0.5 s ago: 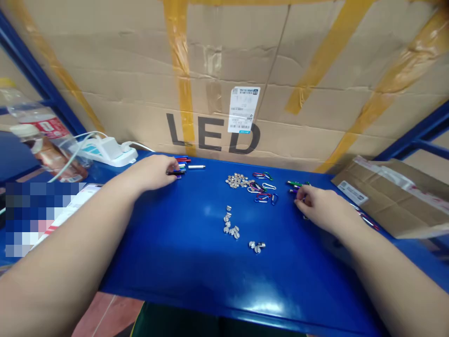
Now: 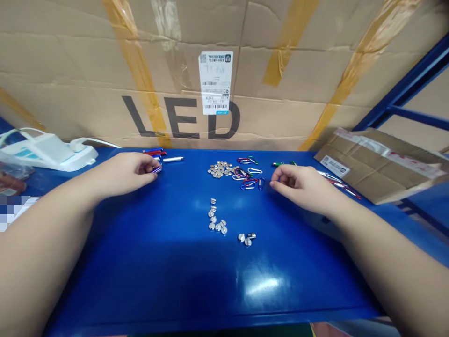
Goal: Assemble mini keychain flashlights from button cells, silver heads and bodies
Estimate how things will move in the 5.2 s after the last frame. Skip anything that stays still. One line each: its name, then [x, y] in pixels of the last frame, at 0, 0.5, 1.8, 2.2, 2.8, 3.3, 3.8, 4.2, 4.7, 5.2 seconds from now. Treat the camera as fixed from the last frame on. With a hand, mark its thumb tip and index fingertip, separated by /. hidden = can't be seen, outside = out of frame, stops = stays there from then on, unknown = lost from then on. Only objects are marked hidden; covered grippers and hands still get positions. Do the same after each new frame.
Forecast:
purple flashlight body: [156, 170] [224, 192] [197, 180] [209, 186] [210, 185] stops
silver button cell: hidden hidden hidden [231, 183] [220, 184] hidden hidden hidden hidden hidden
silver button cell: hidden hidden hidden hidden hidden hidden [227, 175] [231, 182] [218, 185] hidden
left hand: [159, 173]/[161, 171] [229, 194]/[226, 190] [210, 185]/[214, 183] [218, 191]/[224, 187] [221, 191]/[223, 186] [216, 187]/[221, 186] [216, 188]/[217, 183] [216, 190]/[218, 180] stops
right hand: [272, 185]/[274, 185] [251, 193]/[243, 181] [233, 187]/[231, 188] [233, 182]/[233, 184] [224, 186]/[222, 188] [241, 177]/[235, 173] [232, 180]/[227, 178] [233, 181]/[233, 186] [223, 187]/[223, 191] [227, 183]/[220, 181]

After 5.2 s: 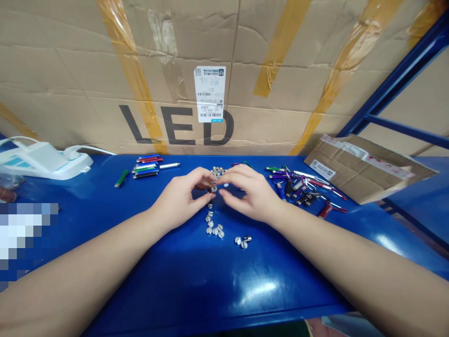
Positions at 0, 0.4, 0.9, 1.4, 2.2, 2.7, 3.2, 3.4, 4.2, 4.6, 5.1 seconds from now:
purple flashlight body: [208, 189] [207, 190] [206, 190] [207, 190] [209, 193] [210, 191] [206, 186] [206, 186] [207, 187] [204, 184] [201, 182]
silver button cell: [226, 184] [226, 184] [229, 191] [231, 195] [216, 193] [216, 191] hidden hidden hidden hidden hidden
left hand: [214, 195]/[214, 183] [213, 192]/[213, 188] [211, 192]/[212, 188] [212, 193]/[213, 190] [212, 195]/[217, 190] [211, 193]/[216, 189] [210, 191]/[214, 185] [210, 192]/[214, 186] [215, 193]/[216, 183] [212, 189]/[211, 179] [210, 186]/[209, 180]
right hand: [223, 188]/[217, 186] [231, 185]/[229, 185] [232, 191]/[232, 194] [235, 193]/[230, 196] [217, 195]/[221, 193] [226, 183]/[226, 184] [230, 185]/[226, 185] [229, 191]/[227, 196] [219, 190]/[216, 192] [221, 188]/[217, 186] [219, 202]/[217, 207]

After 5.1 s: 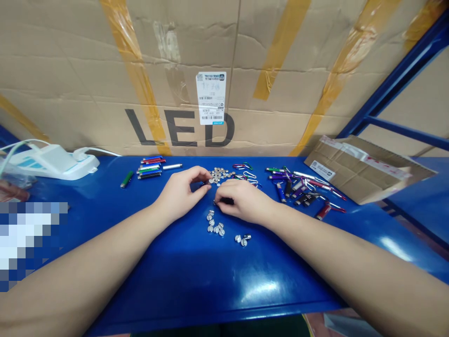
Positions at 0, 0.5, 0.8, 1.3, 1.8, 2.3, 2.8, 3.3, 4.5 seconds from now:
purple flashlight body: [203, 183] [206, 186] [206, 185] [206, 189] [205, 189] [205, 187] [211, 190] [208, 190] [213, 187]
silver flashlight cap: [215, 202] [219, 183] [220, 184] [221, 188] stops
left hand: [211, 186]/[210, 180] [219, 188]/[218, 182] [222, 186]/[218, 184] [219, 190]/[218, 190] [221, 188]/[218, 187] [221, 189]/[220, 185] [220, 192]/[221, 191] stops
right hand: [220, 201]/[218, 207] [222, 183]/[220, 180] [222, 185]/[224, 187] [221, 189]/[224, 188] [218, 183]/[227, 193] [223, 183]/[227, 193] [221, 188]/[231, 197] [221, 183]/[231, 195] [226, 179]/[229, 192]

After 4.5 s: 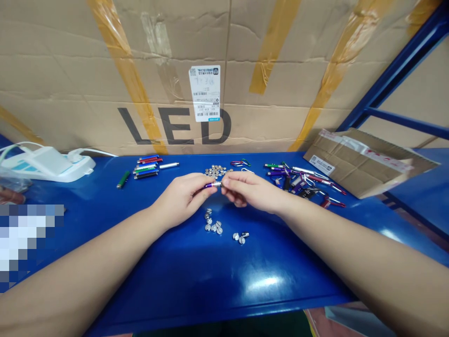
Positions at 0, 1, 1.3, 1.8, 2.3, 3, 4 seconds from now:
purple carabiner clip: hidden hidden hidden [242, 167] [236, 168] [220, 178] [215, 178]
left hand: [215, 188]/[218, 187] [213, 188]/[216, 186] [215, 188]/[217, 187] [214, 186]/[216, 185] [215, 185]/[217, 185] [216, 185]/[220, 182] [217, 179]/[209, 183]
right hand: [221, 177]/[226, 190] [239, 178]/[236, 179] [240, 178]/[237, 179] [241, 165]/[239, 169] [236, 163]/[237, 164] [223, 182]/[223, 178] [219, 186]/[211, 177]

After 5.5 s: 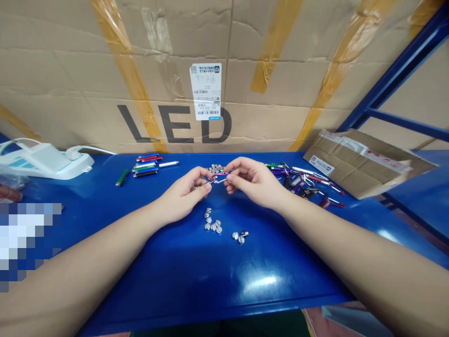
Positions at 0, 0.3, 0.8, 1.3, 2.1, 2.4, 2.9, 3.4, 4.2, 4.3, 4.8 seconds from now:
purple flashlight body: [203, 183] [195, 174] [195, 179] [198, 181] [198, 184] [203, 189] [237, 179] [268, 158] [268, 158] [267, 160] [270, 154]
silver flashlight cap: [210, 183] hidden hidden hidden hidden [212, 187] [244, 171] [276, 154] [274, 154] [272, 154] hidden
purple carabiner clip: [220, 177] [208, 167] [205, 169] [206, 175] [209, 174] [218, 182] [250, 164] [282, 151] [278, 150] [275, 149] [280, 153]
silver flashlight cap: [245, 234] [245, 234] [245, 234] [242, 200] [232, 201] stops
left hand: [215, 185]/[213, 180] [208, 173]/[205, 177] [210, 177]/[205, 185] [209, 177]/[207, 186] [202, 183]/[208, 181] [216, 192]/[219, 183] [214, 194]/[212, 184] [208, 190]/[206, 186] [201, 184]/[200, 182] stops
right hand: [224, 178]/[225, 173] [236, 170]/[236, 168] [254, 242]/[243, 233] [249, 206]/[242, 205] [239, 203]/[232, 205] [230, 197]/[226, 184] [248, 164]/[253, 166] [273, 148]/[286, 149] [277, 151]/[274, 149] [273, 149]/[272, 147] [279, 158]/[273, 151]

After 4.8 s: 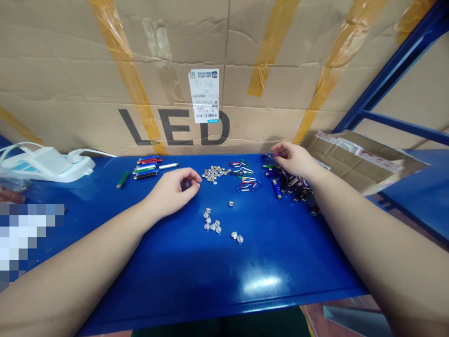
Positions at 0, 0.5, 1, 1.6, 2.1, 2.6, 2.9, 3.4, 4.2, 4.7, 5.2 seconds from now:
black flashlight body: [146, 175] [146, 175] [146, 175] [150, 173] [153, 172] [160, 177] [165, 180] [174, 185] [191, 185] [192, 192] [200, 191]
left hand: [199, 186]/[199, 184] [199, 186]/[200, 185] [199, 187]/[199, 185] [167, 174]/[173, 170] [147, 182]/[154, 171] [159, 181]/[162, 172] [157, 183]/[157, 174] [172, 190]/[181, 181] [194, 190]/[197, 187] [197, 192]/[202, 193] [204, 194]/[209, 193]
right hand: [277, 159]/[271, 153] [279, 161]/[276, 158] [273, 162]/[265, 160] [279, 166]/[275, 165] [263, 166]/[258, 163] [263, 164]/[258, 162] [262, 164]/[257, 163] [250, 172]/[246, 172] [219, 187]/[212, 181] [225, 183]/[219, 185] [230, 188]/[229, 192]

